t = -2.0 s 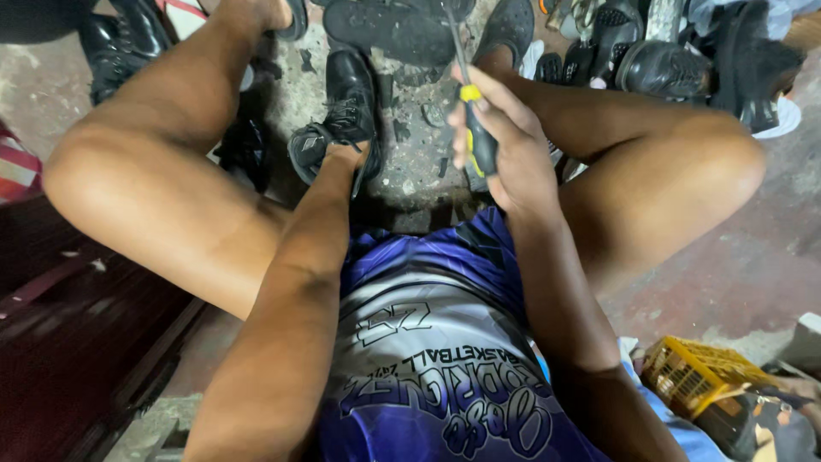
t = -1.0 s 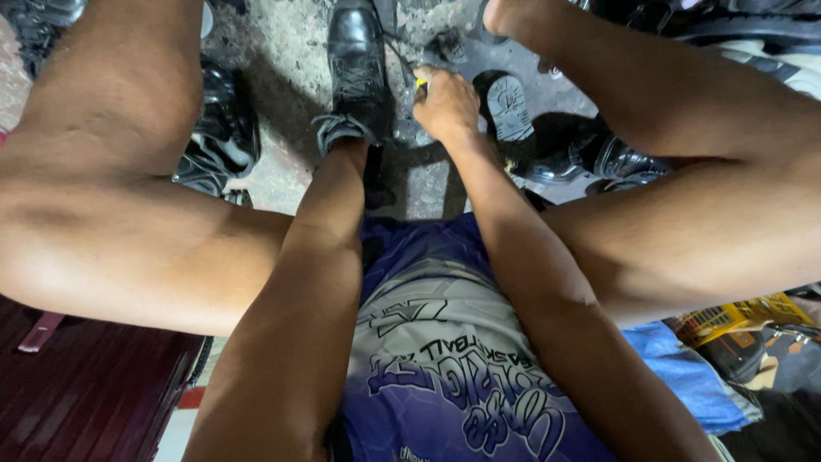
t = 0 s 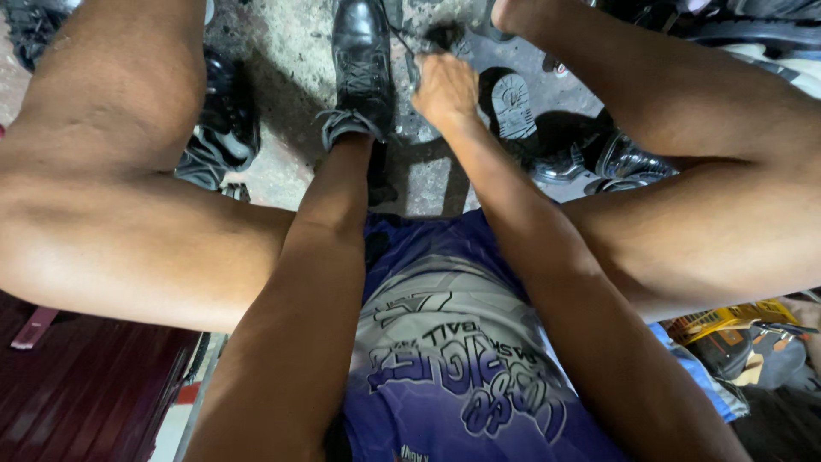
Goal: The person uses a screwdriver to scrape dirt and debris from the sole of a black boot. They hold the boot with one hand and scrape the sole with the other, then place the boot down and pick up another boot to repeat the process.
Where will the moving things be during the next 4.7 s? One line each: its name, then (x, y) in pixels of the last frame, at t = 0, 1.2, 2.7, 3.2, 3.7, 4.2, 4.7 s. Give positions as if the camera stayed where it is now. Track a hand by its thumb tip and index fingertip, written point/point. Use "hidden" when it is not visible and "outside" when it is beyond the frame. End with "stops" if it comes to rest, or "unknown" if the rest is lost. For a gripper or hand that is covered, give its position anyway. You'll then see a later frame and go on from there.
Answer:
black lace-up boot: (361, 69) (367, 60) (565, 331) (590, 304) (595, 286) (598, 313) (552, 221)
yellow and black screwdriver: (417, 67) (424, 34) outside outside outside outside (756, 155)
left hand: (391, 85)/(383, 65) (394, 89)/(387, 67) (536, 345)/(586, 282) (529, 293)/(568, 224) (549, 274)/(584, 213) (556, 276)/(593, 215) (528, 238)/(548, 190)
right hand: (415, 86)/(412, 49) (417, 42)/(409, 3) outside outside outside outside outside/(818, 71)

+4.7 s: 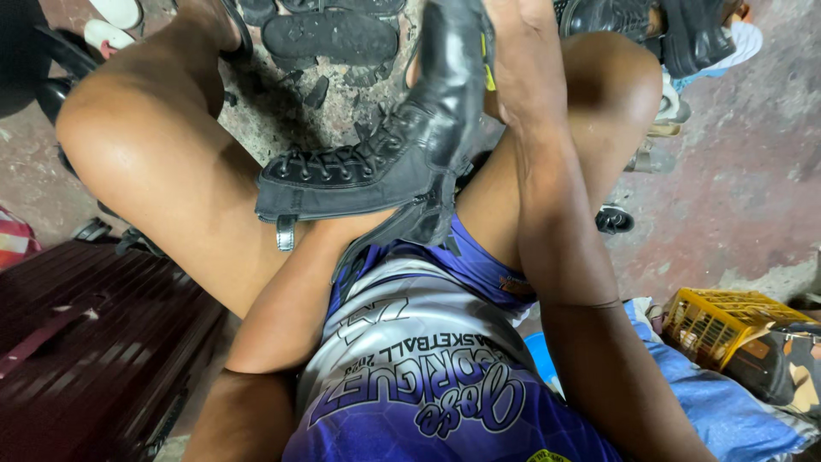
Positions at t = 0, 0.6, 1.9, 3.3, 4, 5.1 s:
black lace-up boot: (408, 148) (310, 143) (399, 150) (379, 126) (367, 126) (356, 113)
yellow and black screwdriver: (488, 58) (543, 123) (473, 106) (503, 211) (493, 205) (497, 220)
left hand: (405, 175)/(415, 145) (319, 219)/(322, 161) (409, 189)/(342, 64) (450, 121)/(368, 24) (436, 116)/(354, 29) (466, 99)/outside
right hand: outside/(484, 4) (562, 133)/(533, 95) (415, 146)/(458, 84) (514, 216)/(489, 181) (502, 213)/(474, 178) (494, 226)/(488, 179)

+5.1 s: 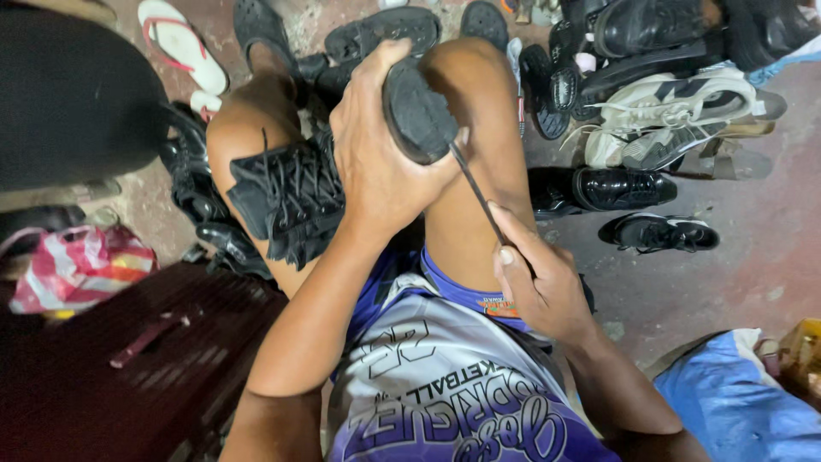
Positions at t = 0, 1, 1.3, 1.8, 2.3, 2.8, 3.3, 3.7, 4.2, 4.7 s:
black lace-up boot: (353, 160) (317, 161) (322, 134) (315, 139) (317, 145) (319, 151) (311, 150) (309, 143) (317, 138) (308, 144)
yellow and black screwdriver: (505, 246) (501, 253) (484, 251) (459, 258) (495, 247) (464, 266) (488, 240) (468, 257) (473, 236) (481, 244)
left hand: (458, 136)/(396, 46) (448, 143)/(388, 56) (444, 150)/(414, 62) (428, 130)/(381, 52) (459, 156)/(429, 58) (440, 150)/(383, 78) (441, 158)/(400, 77) (437, 139)/(379, 69) (432, 134)/(388, 69) (430, 160)/(392, 80)
right hand: (503, 252)/(494, 206) (499, 256)/(492, 203) (484, 256)/(476, 205) (457, 242)/(443, 187) (493, 254)/(487, 198) (467, 248)/(453, 195) (487, 246)/(479, 190) (461, 241)/(446, 188) (469, 241)/(466, 180) (476, 244)/(465, 183)

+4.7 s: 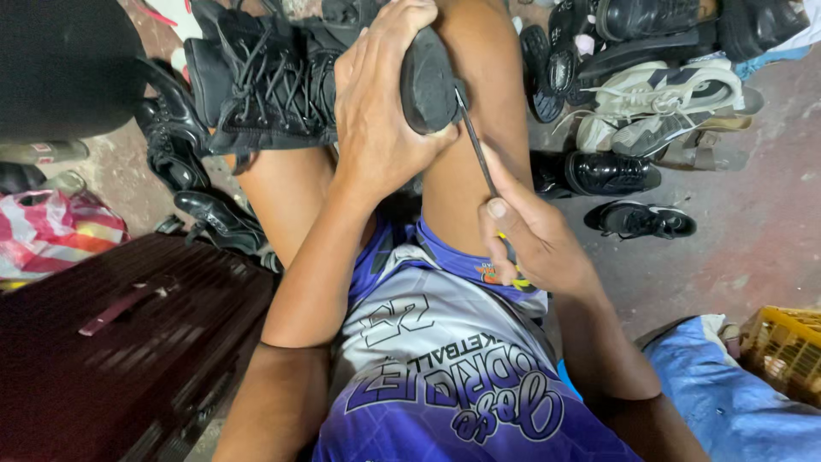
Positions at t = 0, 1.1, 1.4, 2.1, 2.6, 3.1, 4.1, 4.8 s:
black lace-up boot: (321, 87) (327, 88) (327, 89) (223, 42) (288, 61) (373, 36) (413, 34) (388, 60)
yellow and black screwdriver: (496, 205) (503, 135) (504, 141) (529, 106) (463, 121) (493, 107) (561, 48) outside
small black sole fragment: (460, 92) (468, 128) (467, 129) (478, 77) hidden hidden hidden hidden
left hand: (446, 117)/(420, 18) (475, 144)/(444, 43) (472, 142)/(438, 51) (197, 135)/outside (161, 61)/outside outside (190, 6)/outside (418, 132)/(401, 33)
right hand: (494, 204)/(483, 142) (456, 144)/(466, 116) (464, 137)/(473, 128) (481, 110)/(504, 41) (500, 62)/(424, 63) (481, 88)/(502, 4) (487, 72)/outside (493, 37)/outside

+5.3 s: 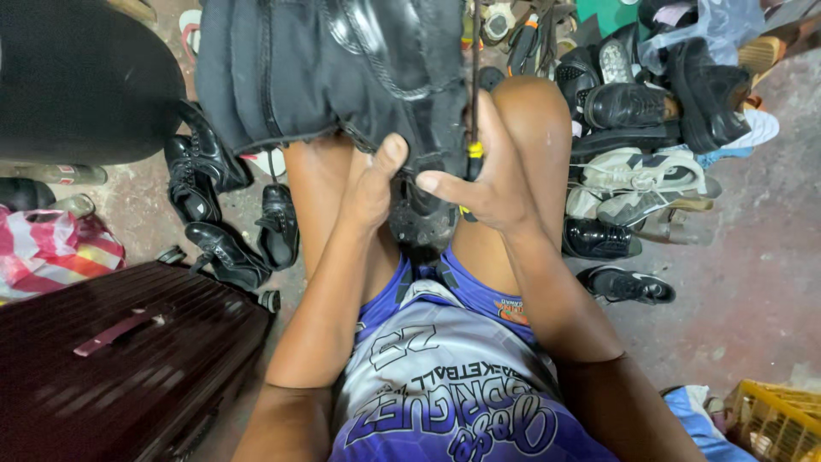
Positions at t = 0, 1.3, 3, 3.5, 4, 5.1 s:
black lace-up boot: (378, 90) (357, 126) (343, 134) (348, 129) (346, 136) (347, 146)
yellow and black screwdriver: (475, 149) (470, 237) (465, 239) (436, 238) (460, 254) (452, 251)
left hand: (399, 147)/(404, 99) (328, 30)/(320, 59) (315, 61)/(318, 66) (347, 84)/(350, 78) (320, 65)/(324, 74) (315, 75)/(315, 83)
right hand: (425, 181)/(450, 85) (464, 242)/(462, 205) (464, 248)/(449, 215) (430, 211)/(419, 178) (461, 259)/(445, 226) (451, 254)/(432, 219)

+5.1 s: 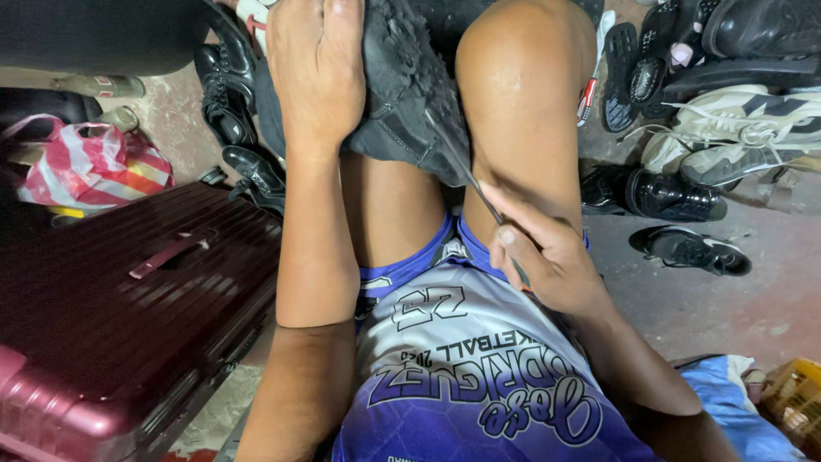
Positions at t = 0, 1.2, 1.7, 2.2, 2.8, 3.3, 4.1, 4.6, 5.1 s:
black lace-up boot: (387, 92) (398, 94) (406, 93) (401, 82) (411, 80) (406, 82) (398, 86) stops
yellow and black screwdriver: (504, 228) (509, 237) (504, 222) (513, 219) (480, 224) (493, 231) (482, 208) (497, 222) (488, 194)
right hand: (502, 232)/(485, 187) (503, 244)/(500, 197) (501, 228)/(491, 179) (510, 235)/(499, 188) (477, 236)/(470, 187) (489, 235)/(486, 183) (477, 215)/(467, 168) (491, 231)/(481, 176) (490, 204)/(474, 152)

